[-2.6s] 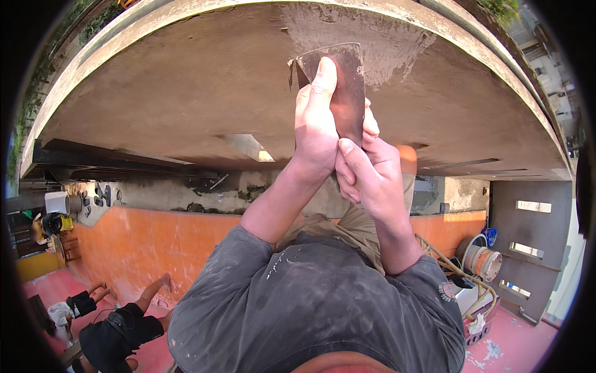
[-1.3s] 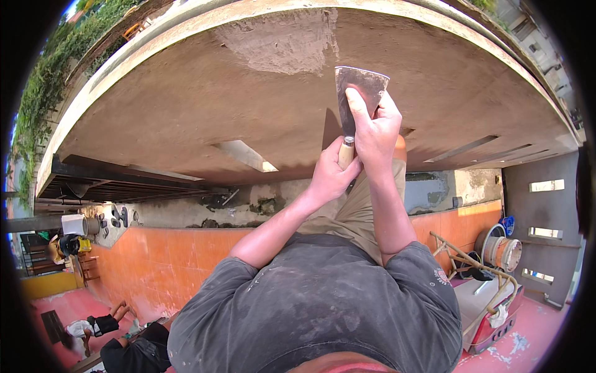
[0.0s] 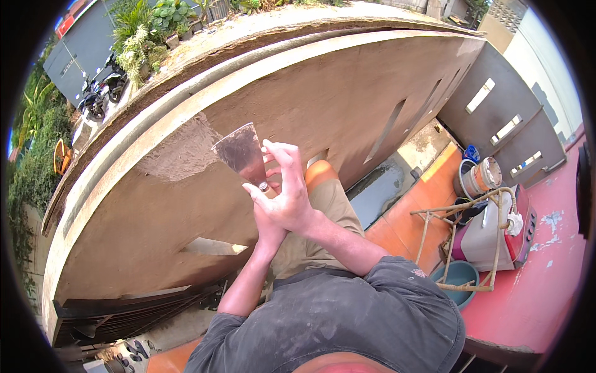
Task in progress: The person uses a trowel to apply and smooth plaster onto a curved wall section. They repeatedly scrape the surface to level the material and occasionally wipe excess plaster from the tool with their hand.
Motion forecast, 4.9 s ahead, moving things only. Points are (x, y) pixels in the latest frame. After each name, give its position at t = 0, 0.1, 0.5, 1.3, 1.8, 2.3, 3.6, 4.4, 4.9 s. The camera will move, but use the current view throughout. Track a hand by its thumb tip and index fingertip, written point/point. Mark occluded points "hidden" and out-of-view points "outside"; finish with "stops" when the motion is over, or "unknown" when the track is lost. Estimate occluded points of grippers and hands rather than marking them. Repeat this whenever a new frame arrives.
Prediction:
metal putty knife with wooden handle: (253, 171) (261, 174) (269, 178) (247, 183) (249, 180) (256, 184) (244, 181) (248, 184) (275, 174)
left hand: (288, 193)/(272, 178) (297, 203)/(282, 182) (304, 209)/(292, 188) (297, 207)/(280, 190) (309, 209)/(306, 190) (300, 205)/(296, 195) (296, 201)/(296, 200) (298, 203)/(297, 201) (294, 220)/(291, 207)
right hand: (250, 187)/(264, 145) (257, 193)/(262, 154) (276, 189)/(264, 162) (249, 186)/(234, 170) (247, 189)/(230, 174) (254, 192)/(250, 163) (226, 157)/(233, 177) (231, 163)/(236, 179) (270, 185)/(266, 192)

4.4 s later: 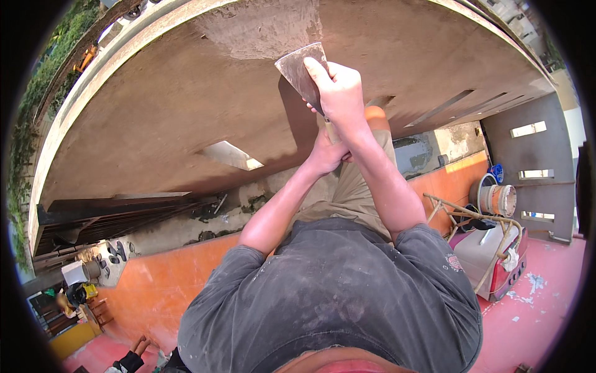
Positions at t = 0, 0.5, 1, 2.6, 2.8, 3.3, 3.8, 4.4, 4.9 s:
metal putty knife with wooden handle: (313, 95) (346, 96) (309, 95) (311, 100) (309, 91) (315, 98) (315, 101) (312, 92) (318, 104)
left hand: (357, 137)/(356, 134) (347, 152)/(347, 137) (302, 71)/(314, 75) (298, 65)/(311, 78) (296, 57)/(309, 70) (297, 92)/(309, 78) (293, 90)/(308, 75) (294, 82)/(306, 61) (299, 92)/(313, 72)
right hand: (308, 64)/(305, 84) (342, 104)/(331, 111) (323, 111)/(315, 118) (323, 113)/(319, 124) (320, 102)/(315, 114) (328, 108)/(311, 107) (319, 126)/(301, 115) (315, 121)/(295, 108) (321, 129)/(299, 113)

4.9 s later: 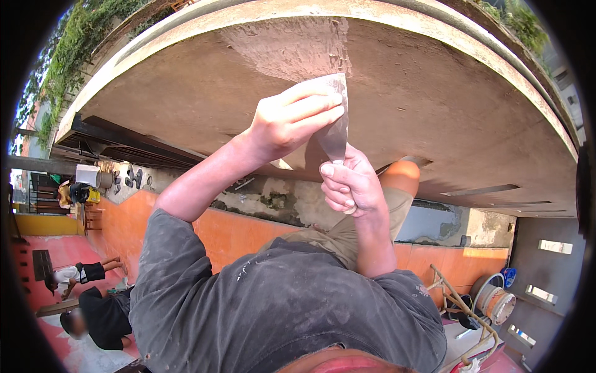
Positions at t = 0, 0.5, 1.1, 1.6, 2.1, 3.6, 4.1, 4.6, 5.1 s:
metal putty knife with wooden handle: (333, 140) (334, 138) (337, 125) (340, 139) (339, 136) (337, 116) (340, 96) (337, 98) (329, 119)
left hand: (320, 121)/(337, 106) (318, 123)/(335, 106) (323, 113)/(341, 96) (326, 121)/(344, 107) (323, 119)/(341, 103) (326, 93)/(346, 84) (325, 67)/(347, 60) (321, 61)/(345, 59) (315, 84)/(336, 78)
right hand: (326, 164)/(315, 140) (325, 162)/(319, 150) (328, 155)/(323, 144) (333, 164)/(324, 146) (331, 161)/(324, 145) (331, 147)/(323, 125) (334, 133)/(324, 105) (332, 127)/(325, 106) (321, 149)/(319, 128)

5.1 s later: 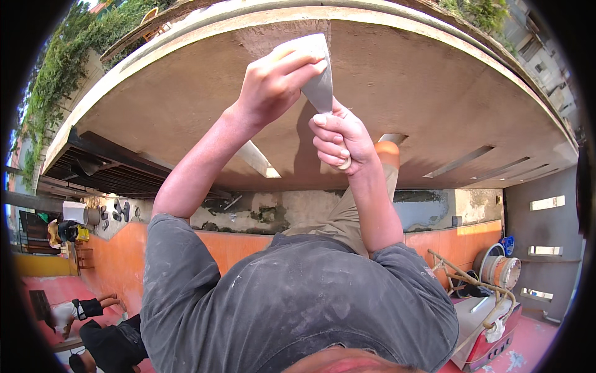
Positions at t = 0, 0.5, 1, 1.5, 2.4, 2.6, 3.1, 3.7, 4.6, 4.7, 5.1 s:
metal putty knife with wooden handle: (320, 95) (325, 88) (341, 87) (341, 144) (328, 114) (341, 120) (417, 135) (386, 139) (393, 136) (388, 133) (384, 122)
left hand: (306, 73)/(322, 64) (316, 67)/(328, 60) (319, 78)/(340, 72) (328, 147)/(339, 141) (326, 85)/(338, 97) (344, 97)/(351, 107) (359, 167)/(362, 151) (184, 356)/outside (344, 156)/(328, 150) (342, 145)/(328, 140) (345, 135)/(336, 131)
right hand: (318, 117)/(313, 103) (322, 107)/(320, 94) (337, 103)/(329, 87) (346, 159)/(332, 152) (336, 118)/(329, 131) (343, 132)/(334, 134) (400, 146)/(397, 135) (371, 151)/(368, 143) (382, 151)/(378, 137) (379, 150)/(374, 136) (378, 143)/(368, 131)

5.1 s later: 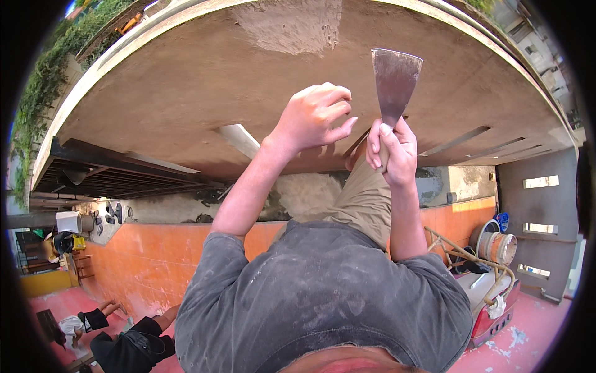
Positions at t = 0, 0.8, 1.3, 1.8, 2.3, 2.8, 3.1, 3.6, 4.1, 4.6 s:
metal putty knife with wooden handle: (392, 104) (356, 90) (359, 75) (359, 75) (359, 68) (365, 68) (357, 93) (347, 105) (339, 92) (327, 94)
left hand: (350, 118)/(341, 114) (344, 59)/(365, 82) (352, 40)/(368, 65) (350, 40)/(366, 65) (353, 33)/(368, 57) (361, 29)/(376, 57) (349, 62)/(364, 83) (327, 77)/(352, 95) (316, 67)/(348, 90) (302, 64)/(336, 88)
right hand: (386, 126)/(375, 114) (361, 104)/(353, 111) (363, 92)/(353, 105) (361, 92)/(352, 107) (365, 87)/(352, 95) (374, 82)/(359, 92) (362, 106)/(354, 121) (353, 120)/(348, 125) (343, 112)/(348, 114) (330, 111)/(333, 115)

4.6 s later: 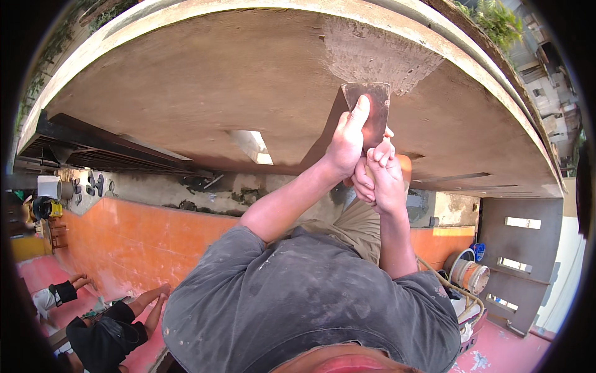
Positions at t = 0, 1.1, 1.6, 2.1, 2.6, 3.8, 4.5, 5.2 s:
metal putty knife with wooden handle: (372, 133) (342, 117) (412, 223) (447, 214) (450, 207) (337, 123) (332, 127) (345, 121)
left hand: (356, 95)/(383, 129) (313, 81)/(351, 115) (421, 204)/(420, 224) (454, 206)/(450, 218) (452, 205)/(451, 213) (331, 100)/(347, 127) (331, 96)/(345, 126) (335, 83)/(354, 125)
right hand: (370, 150)/(372, 155) (344, 143)/(346, 170) (408, 235)/(403, 244) (440, 227)/(437, 219) (446, 222)/(440, 221) (334, 140)/(333, 159) (326, 139)/(325, 159) (333, 144)/(334, 154)

